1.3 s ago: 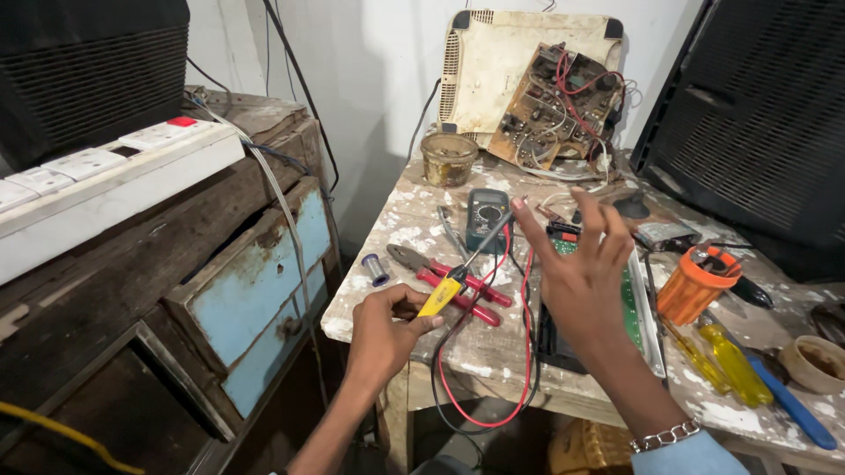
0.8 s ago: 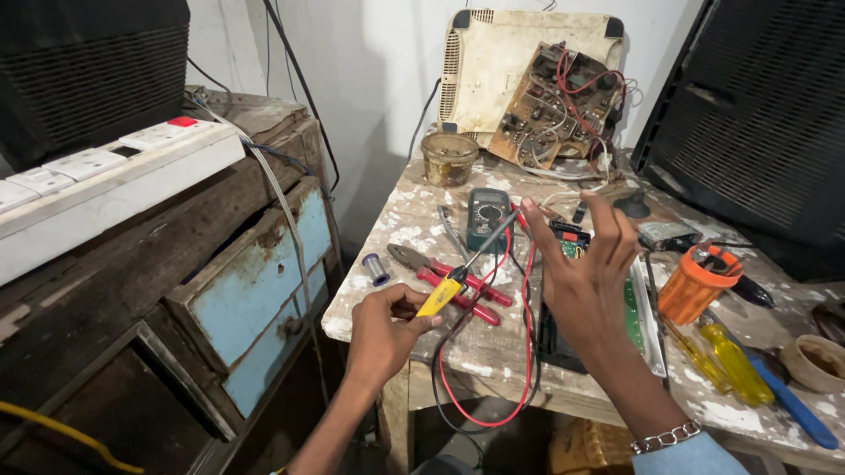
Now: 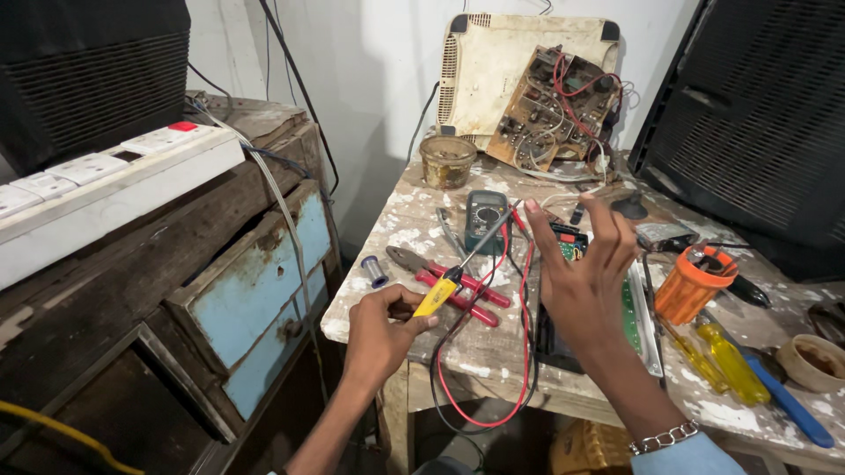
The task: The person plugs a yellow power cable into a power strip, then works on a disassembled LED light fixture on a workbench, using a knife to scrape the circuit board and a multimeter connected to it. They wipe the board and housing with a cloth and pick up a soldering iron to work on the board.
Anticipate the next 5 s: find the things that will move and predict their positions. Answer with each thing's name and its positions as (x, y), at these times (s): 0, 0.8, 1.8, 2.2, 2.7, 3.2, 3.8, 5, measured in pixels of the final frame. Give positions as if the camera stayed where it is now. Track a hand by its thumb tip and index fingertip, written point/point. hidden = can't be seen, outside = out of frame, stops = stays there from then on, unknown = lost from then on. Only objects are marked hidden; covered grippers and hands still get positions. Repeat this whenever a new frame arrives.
yellow-handled soldering iron: (450, 280) (448, 279) (450, 283) (447, 282) (445, 279) (422, 269) (405, 275) (402, 277)
left hand: (434, 320)/(424, 305) (431, 320)/(423, 303) (434, 321)/(424, 306) (431, 322)/(421, 307) (430, 319)/(422, 303) (414, 305)/(407, 295) (403, 307)/(387, 311) (444, 313)/(441, 292)
right hand: (554, 251)/(527, 210) (554, 255)/(530, 210) (553, 257)/(523, 215) (553, 257)/(519, 218) (549, 260)/(531, 225) (532, 282)/(525, 271) (525, 298)/(518, 286) (485, 318)/(476, 299)

